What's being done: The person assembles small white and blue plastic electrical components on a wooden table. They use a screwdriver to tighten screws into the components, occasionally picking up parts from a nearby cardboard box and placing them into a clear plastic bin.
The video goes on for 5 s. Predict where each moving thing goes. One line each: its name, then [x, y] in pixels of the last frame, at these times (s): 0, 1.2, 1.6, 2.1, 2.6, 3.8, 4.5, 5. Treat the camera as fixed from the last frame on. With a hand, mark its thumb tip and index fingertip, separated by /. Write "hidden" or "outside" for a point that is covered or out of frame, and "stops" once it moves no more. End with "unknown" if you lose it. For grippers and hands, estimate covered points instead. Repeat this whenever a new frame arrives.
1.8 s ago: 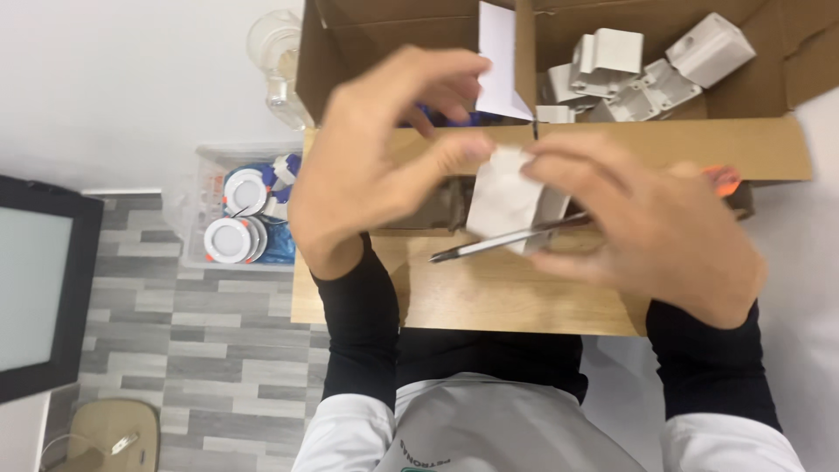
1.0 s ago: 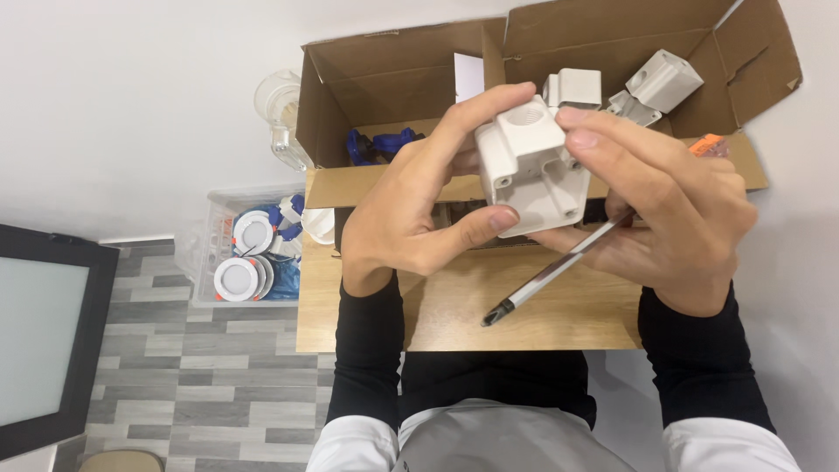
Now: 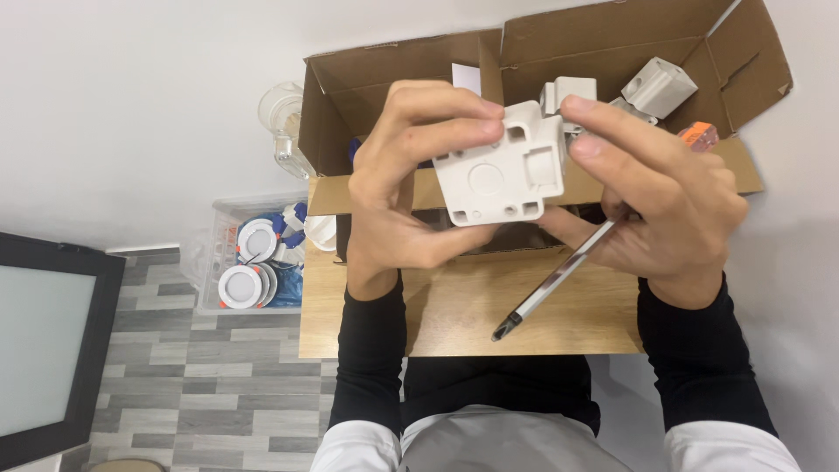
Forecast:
white plastic housing box: [501, 165] [540, 158] [519, 151] [542, 144] [522, 132] [584, 109] [556, 130] hidden
orange-handled screwdriver: [608, 228] [616, 243] [600, 236] [610, 228] [598, 216] [658, 215] [610, 108] [595, 221]
left hand: [505, 202]/[493, 132] [541, 236]/[499, 136] [520, 205]/[478, 128] [530, 190]/[508, 120] [516, 194]/[495, 153] [554, 145]/[569, 131] [458, 148]/[443, 130] [257, 267]/[251, 262]
right hand: [541, 199]/[582, 148] [571, 194]/[603, 175] [520, 244]/[575, 170] [532, 201]/[610, 94] [554, 139]/[568, 149] [569, 206]/[621, 94] [558, 100]/[640, 125] [563, 275]/[541, 271]

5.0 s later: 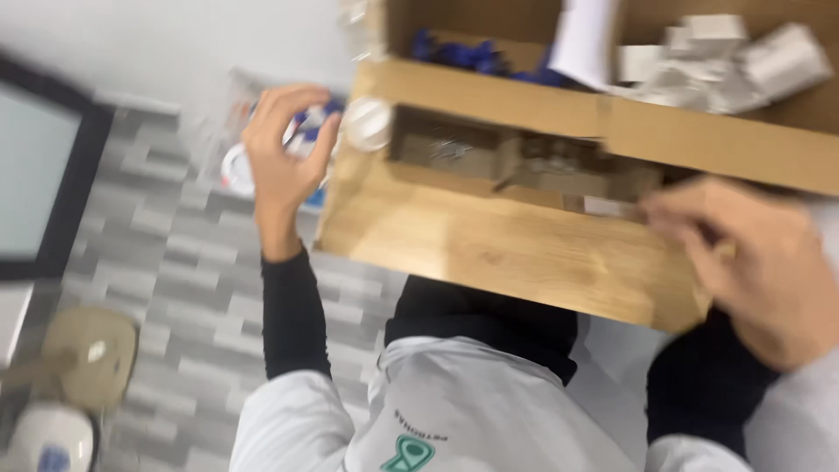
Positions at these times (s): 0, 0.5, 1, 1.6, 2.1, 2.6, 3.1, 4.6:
orange-handled screwdriver: [694, 183] [630, 263] [668, 262] [646, 260] [665, 260] stops
white and blue socket unit: hidden [324, 165] [329, 160] [291, 166] [314, 203] [520, 263] [525, 258] [524, 257]
left hand: [331, 112]/[328, 103] [341, 173]/[311, 151] [337, 158]/[332, 148] [300, 177]/[274, 162] [304, 223]/[288, 191] [506, 286]/[527, 254] [535, 272]/[522, 248] [529, 272]/[552, 259]
right hand: [667, 224]/[646, 212] [602, 250]/[592, 252] [643, 245]/[635, 247] [620, 249]/[627, 238] [593, 253]/[594, 248] [516, 284]/[526, 242] [516, 280]/[531, 238] [517, 275]/[538, 235]

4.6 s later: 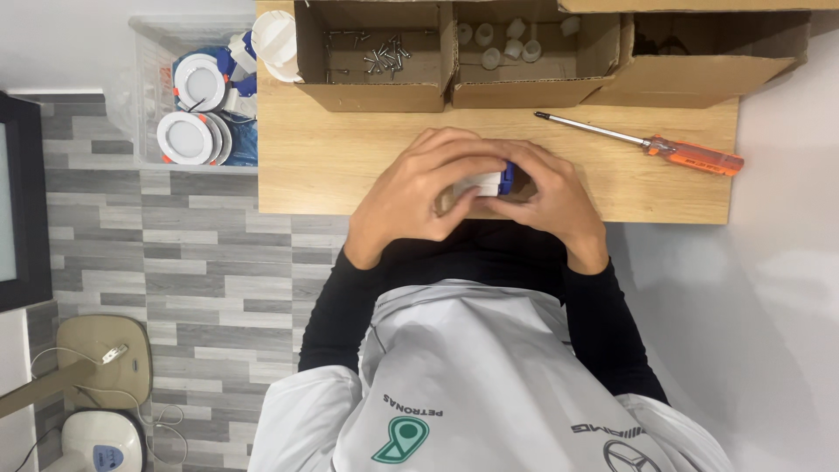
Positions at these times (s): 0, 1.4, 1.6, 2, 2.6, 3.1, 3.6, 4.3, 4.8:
orange-handled screwdriver: [640, 140] [640, 140] [640, 140] [640, 140] [640, 140] [641, 142] [645, 188] [621, 222] [615, 221]
small white threaded cap: hidden [415, 107] [379, 113] [423, 93] hidden hidden hidden hidden hidden
left hand: [483, 192]/[505, 170] [414, 120]/[425, 88] [349, 100]/[402, 120] [419, 88]/[431, 79] [459, 123]/[467, 117] [522, 384]/[540, 376] [490, 363]/[519, 353] [514, 208]/[497, 159] [506, 195]/[500, 158]
right hand: [478, 200]/[489, 148] [474, 201]/[485, 146] [475, 201]/[486, 146] [476, 200]/[484, 146] [479, 208]/[492, 142] [675, 160]/[683, 134] [695, 211]/[718, 203] [693, 235]/[691, 230] [688, 228]/[682, 223]

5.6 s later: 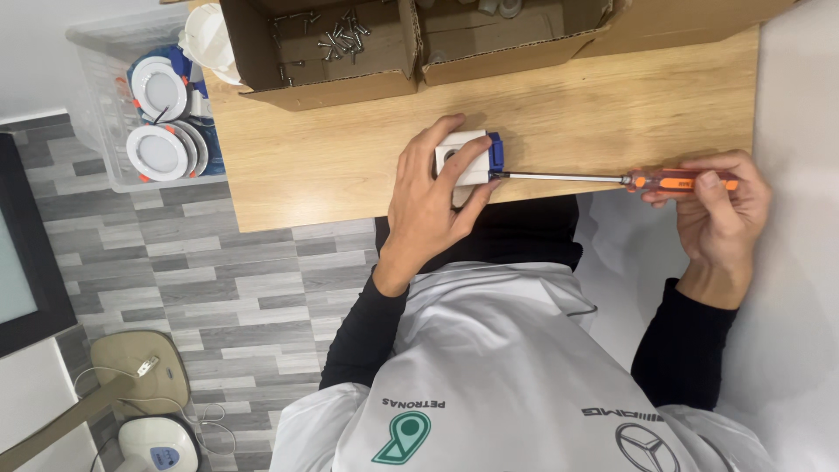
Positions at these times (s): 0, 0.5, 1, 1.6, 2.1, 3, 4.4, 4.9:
right hand: [703, 172]/[690, 170] [679, 195]/[696, 179] [685, 172]/[674, 179] [683, 167]/[671, 176] [686, 189]/[680, 161] [664, 190]/[680, 169] [671, 215]/[690, 166] [666, 194]/[686, 183]

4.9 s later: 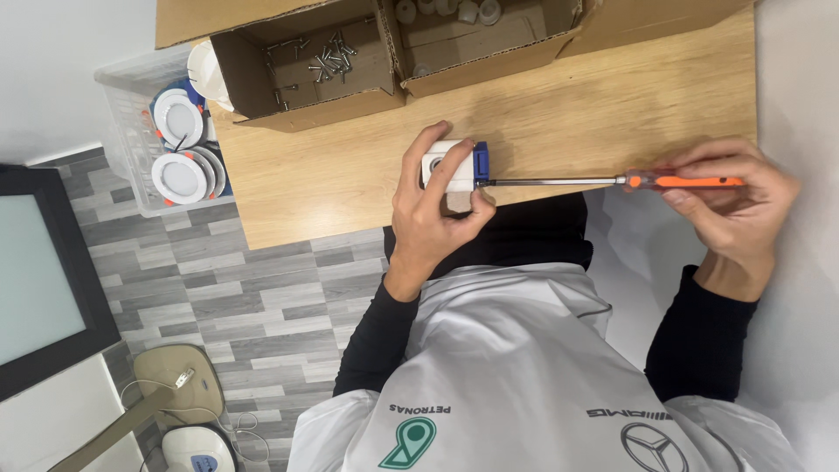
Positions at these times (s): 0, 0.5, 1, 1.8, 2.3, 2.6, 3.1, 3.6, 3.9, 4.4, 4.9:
orange-handled screwdriver: [619, 181] [621, 182] [619, 180] [622, 180] [620, 182] [623, 183] [625, 186] [625, 180] [625, 179] [630, 184] [636, 188]
left hand: [469, 185]/[471, 146] [470, 184]/[469, 147] [470, 184]/[469, 147] [470, 183]/[469, 146] [470, 184]/[469, 147] [471, 183]/[468, 146] [472, 181]/[470, 146] [472, 182]/[470, 145] [472, 181]/[470, 146] [478, 180]/[470, 146] [479, 190]/[479, 190]
right hand: [663, 189]/[683, 176] [674, 188]/[685, 177] [678, 166]/[675, 163] [677, 184]/[685, 163] [677, 170]/[672, 167] [670, 198]/[686, 186] [675, 181]/[683, 173] [666, 196]/[686, 178] [678, 179]/[684, 166] [680, 199]/[690, 170] [700, 209]/[700, 175]

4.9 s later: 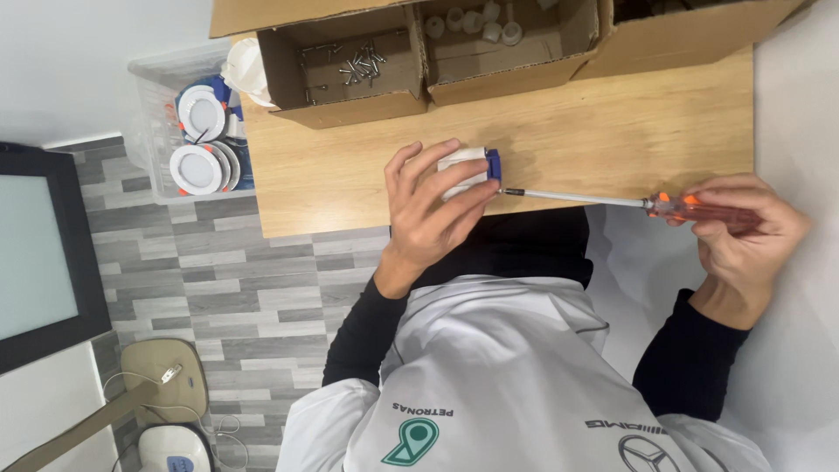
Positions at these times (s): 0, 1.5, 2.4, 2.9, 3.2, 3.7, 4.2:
orange-handled screwdriver: [640, 203] [651, 184] [623, 191] stops
left hand: [495, 188]/[495, 188] [500, 195]/[477, 154] [493, 191]/[491, 164] stops
right hand: [700, 225]/[701, 195] [743, 205]/[743, 190] [705, 192]/[704, 189] [702, 186]/[685, 177] [667, 207]/[680, 190] [668, 197]/[664, 189] [680, 185]/[667, 188]

